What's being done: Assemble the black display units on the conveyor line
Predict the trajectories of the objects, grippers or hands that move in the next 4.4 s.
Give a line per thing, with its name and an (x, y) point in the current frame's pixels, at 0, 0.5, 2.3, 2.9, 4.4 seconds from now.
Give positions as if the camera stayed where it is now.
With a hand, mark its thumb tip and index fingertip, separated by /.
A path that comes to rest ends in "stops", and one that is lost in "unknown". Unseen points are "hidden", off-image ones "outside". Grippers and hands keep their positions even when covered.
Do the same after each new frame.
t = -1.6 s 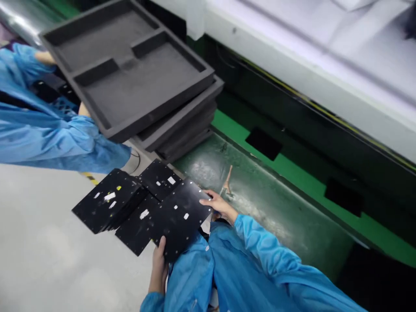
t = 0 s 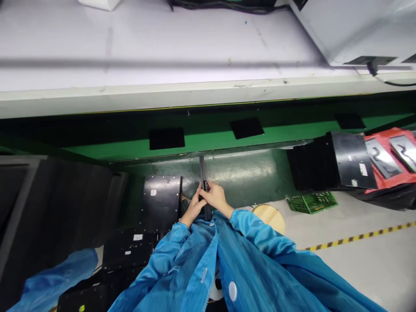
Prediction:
black cover plate with white label: (202, 184) (202, 180) (161, 200) stops
black slotted frame: (205, 185) (202, 180) (220, 181) stops
glossy black display panel: (167, 139) (167, 139) (144, 131) (223, 171) (225, 181)
left hand: (209, 197)/(206, 183) (204, 187)/(203, 187) (135, 136)/(126, 138) (215, 192)/(211, 185) (220, 183)/(214, 183)
right hand: (200, 189)/(203, 188) (199, 179)/(204, 176) (230, 177)/(229, 178) (217, 173)/(216, 178) (233, 178)/(232, 183)

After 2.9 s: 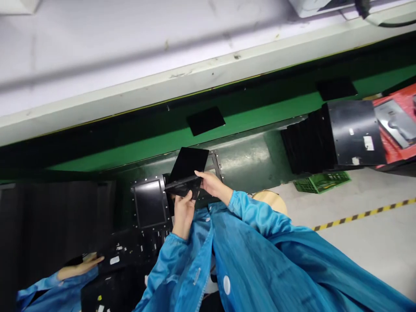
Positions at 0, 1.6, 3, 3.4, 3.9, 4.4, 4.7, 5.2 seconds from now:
black slotted frame: (209, 173) (209, 173) (209, 173) (209, 173) (208, 177) (206, 179) (206, 182) (210, 176)
glossy black display panel: (187, 172) (207, 176) stops
left hand: (192, 192)/(189, 184) (205, 179)/(202, 179) unknown
right hand: (193, 171)/(195, 176) (219, 171)/(220, 176) (217, 171)/(219, 175) (220, 178)/(223, 178) (221, 189)/(227, 189) (217, 169)/(220, 161) (212, 160)/(214, 156) (214, 157)/(215, 154)

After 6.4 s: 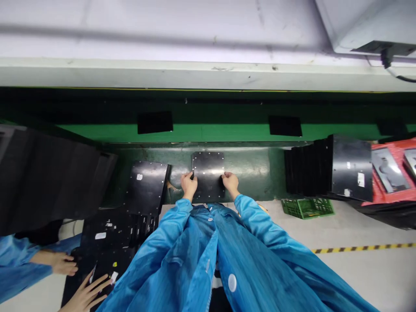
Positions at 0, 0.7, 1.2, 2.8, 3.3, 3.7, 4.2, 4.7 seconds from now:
black slotted frame: hidden hidden hidden (200, 167) (212, 177) (207, 178) stops
glossy black display panel: (155, 122) (155, 122) (155, 122) (155, 122) (129, 111) (112, 104) (179, 149) (214, 186)
left hand: (195, 177)/(193, 173) (195, 182)/(192, 176) (140, 179)/(125, 178) (128, 171)/(132, 170) unknown
right hand: (223, 176)/(223, 174) (222, 173)/(222, 175) (179, 177)/(180, 179) (209, 143)/(203, 151) (221, 158)/(225, 165) (220, 163)/(223, 167) (204, 179)/(202, 179) (214, 177)/(211, 179)

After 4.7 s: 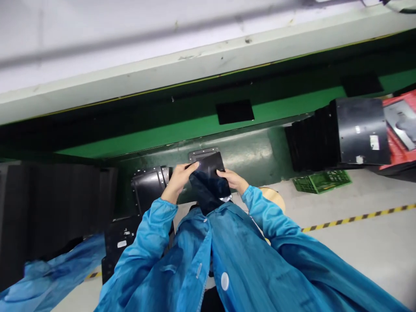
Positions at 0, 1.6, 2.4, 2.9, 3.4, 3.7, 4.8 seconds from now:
glossy black display panel: (209, 183) (209, 172) (207, 171) (207, 172) (208, 172) (209, 173) (209, 169)
left hand: (199, 164)/(196, 171) (203, 191)/(195, 189) (200, 184)/(196, 178) (197, 182)/(192, 176) (203, 193)/(198, 192) (204, 193)/(198, 192) (196, 151)/(194, 148)
right hand: (213, 171)/(211, 174) (221, 175)/(226, 172) (220, 177)/(223, 180) (221, 179)/(225, 180) (222, 190)/(227, 184) (222, 191)/(227, 185) (214, 146)/(214, 143)

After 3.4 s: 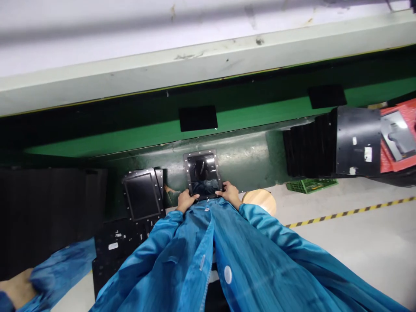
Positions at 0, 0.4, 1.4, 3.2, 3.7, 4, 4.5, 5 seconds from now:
black cover plate with white label: (142, 196) (142, 196) (142, 196) (201, 177) stops
black cover plate: hidden hidden hidden (146, 197) (146, 197) (151, 195) (143, 194) (135, 200)
black slotted frame: hidden hidden hidden hidden hidden hidden (148, 194) (138, 200)
left hand: (197, 196)/(192, 196) (198, 197)/(192, 196) (192, 154)/(189, 151) (187, 179)/(186, 177) (156, 190)/(150, 187) (148, 193)/(130, 197) (149, 203)/(145, 193) (125, 207)/(128, 201)
right hand: (217, 194)/(222, 187) (217, 195)/(222, 189) (210, 150)/(210, 146) (212, 174)/(214, 177) (216, 176)/(217, 172) (175, 188)/(177, 188) (139, 196)/(146, 198) (116, 198)/(131, 194)

